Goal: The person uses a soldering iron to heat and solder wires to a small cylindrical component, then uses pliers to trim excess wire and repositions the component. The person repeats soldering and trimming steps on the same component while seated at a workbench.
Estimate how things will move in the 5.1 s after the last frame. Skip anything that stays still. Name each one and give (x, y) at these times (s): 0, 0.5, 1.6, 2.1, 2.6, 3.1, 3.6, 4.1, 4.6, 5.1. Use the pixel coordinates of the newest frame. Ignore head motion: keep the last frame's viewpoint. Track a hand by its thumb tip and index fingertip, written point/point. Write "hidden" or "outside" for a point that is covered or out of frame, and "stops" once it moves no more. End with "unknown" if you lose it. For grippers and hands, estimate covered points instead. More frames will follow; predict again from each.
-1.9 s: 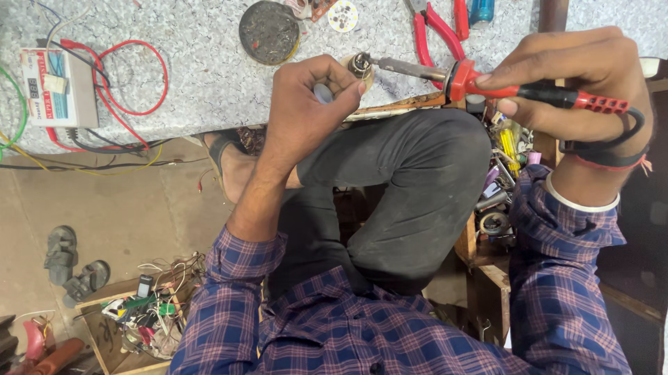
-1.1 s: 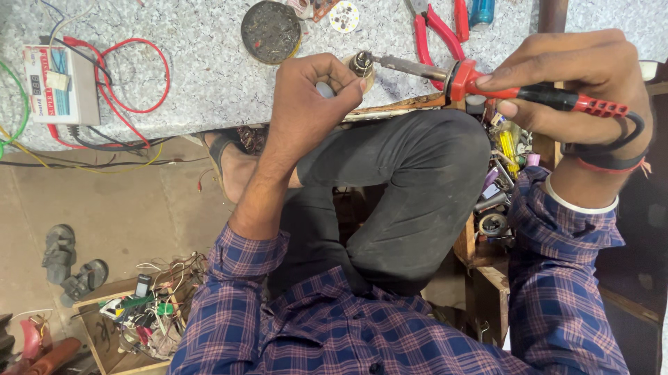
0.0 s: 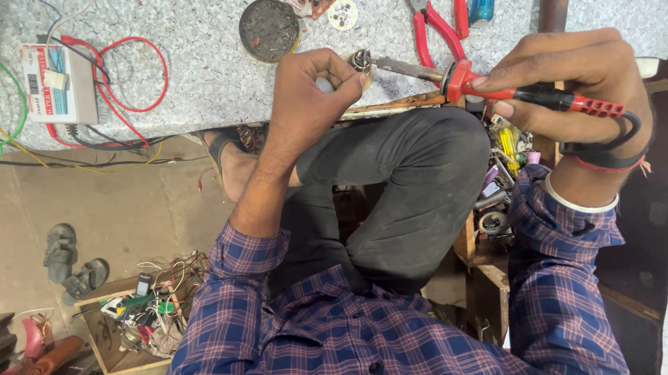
red soldering iron: (482, 86) (491, 82) hidden outside stops
cream cylindrical bulb base: (361, 64) (361, 64) (361, 64) (361, 64) (361, 64) (361, 64) (361, 64) (349, 76) (371, 68) (373, 76)
small solder wire spool: (324, 84) (317, 81) hidden hidden (281, 54) stops
left hand: (364, 77)/(354, 87) (358, 75)/(348, 84) (314, 57)/(298, 16) (333, 81)/(286, 29) (313, 92)/(289, 53) (316, 52)/(296, 19) (367, 86)/(335, 30) (369, 89)/(344, 31) (369, 82)/(361, 13) (381, 89)/(379, 42)

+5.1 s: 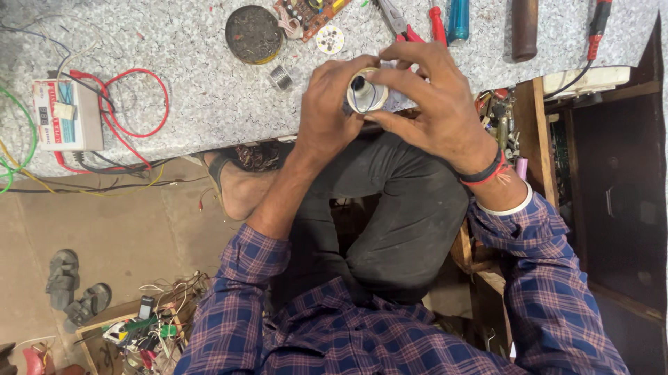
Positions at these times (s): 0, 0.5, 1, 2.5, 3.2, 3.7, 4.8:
cream cylindrical bulb base: (366, 92) (371, 95) (367, 98) (377, 96) (378, 104) (369, 105) (367, 52)
left hand: (376, 104)/(370, 60) (375, 104)/(365, 74) (376, 117)/(371, 71) (376, 94)/(382, 87) (375, 98)/(380, 89) (377, 101)/(375, 92) (373, 37)/(364, 40)
right hand: (366, 122)/(371, 78) (369, 127)/(372, 105) (379, 104)/(383, 95) (386, 81)/(390, 74) (386, 80)/(389, 73) (382, 85)/(380, 74) unknown

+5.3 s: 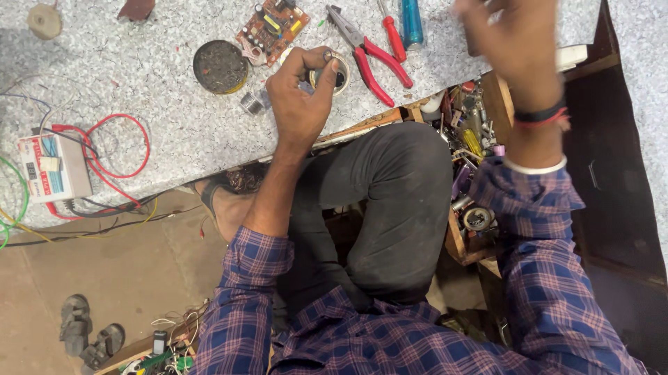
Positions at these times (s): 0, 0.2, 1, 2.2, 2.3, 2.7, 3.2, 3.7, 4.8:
cream cylindrical bulb base: (331, 75) (329, 78) (331, 73) hidden hidden hidden hidden hidden (343, 112)
red-handled pliers: (363, 50) (363, 50) (405, 39) (358, 81) (359, 81) (357, 84) (357, 84) (356, 89) (351, 90)
left hand: (334, 63)/(323, 67) (333, 66)/(322, 69) (331, 62)/(323, 60) (336, 72)/(330, 65) (336, 73)/(332, 65) (341, 81)/(335, 75) (336, 81)/(329, 75) (336, 87)/(327, 83) (333, 85)/(324, 83)

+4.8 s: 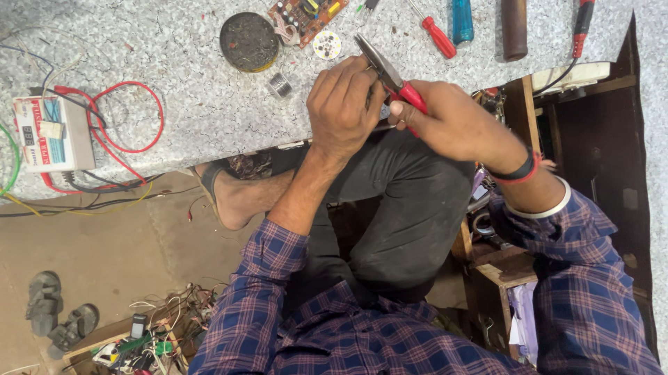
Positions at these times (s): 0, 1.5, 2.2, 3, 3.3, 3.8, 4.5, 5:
cream cylindrical bulb base: (384, 107) (384, 104) (384, 89) (391, 93) (390, 93) (388, 101) (392, 91) (396, 84)
red-handled pliers: (397, 85) (400, 90) (411, 84) (407, 83) (407, 84) (404, 93) (395, 93) (429, 87)
right hand: (391, 107)/(398, 117) (394, 116)/(392, 124) (415, 114)/(400, 114) (404, 106)/(411, 117) (388, 120)/(420, 119) (398, 113)/(418, 106) (393, 104)/(407, 91) (422, 109)/(422, 68)

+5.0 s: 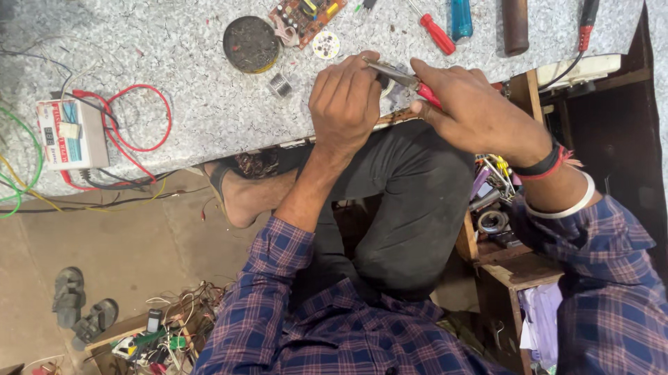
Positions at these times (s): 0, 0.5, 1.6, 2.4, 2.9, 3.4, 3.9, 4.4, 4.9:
cream cylindrical bulb base: (384, 83) (354, 70) (374, 85) (374, 95) (365, 90) (368, 91) (377, 98) (367, 91) (371, 92)
red-handled pliers: (414, 85) (424, 87) (472, 61) stops
left hand: (370, 74)/(369, 72) (355, 62)/(347, 55) (381, 74)/(375, 63) (382, 80)/(379, 71) (376, 70)/(370, 63) (379, 72)/(373, 65) (381, 78)/(373, 71) (377, 73)/(370, 66) (386, 76)/(380, 69)
right hand: (409, 107)/(409, 68) (425, 106)/(424, 84) (387, 68)/(395, 65) (390, 72)/(396, 70) (382, 78)/(393, 68) (382, 80)/(394, 75) (387, 76)/(397, 74) (385, 77)/(392, 68) (390, 78)/(395, 76)

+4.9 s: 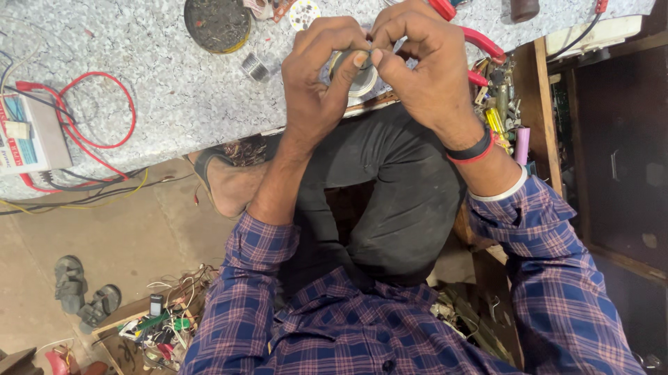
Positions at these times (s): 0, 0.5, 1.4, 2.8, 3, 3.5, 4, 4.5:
red soldering iron: (601, 5) (601, 5) hidden (502, 39) (493, 40) (502, 37) stops
cream cylindrical bulb base: (354, 73) (357, 68) (351, 63) (368, 53) (368, 55) (371, 56) stops
left hand: (370, 54)/(363, 45) (366, 48)/(362, 35) (354, 47)/(359, 34) (371, 30)/(369, 26) (372, 34)/(370, 28) (377, 36)/(373, 26) stops
right hand: (376, 55)/(382, 53) (377, 49)/(383, 46) outside (511, 54)/(512, 39) (505, 54)/(508, 40) (515, 50)/(516, 35) stops

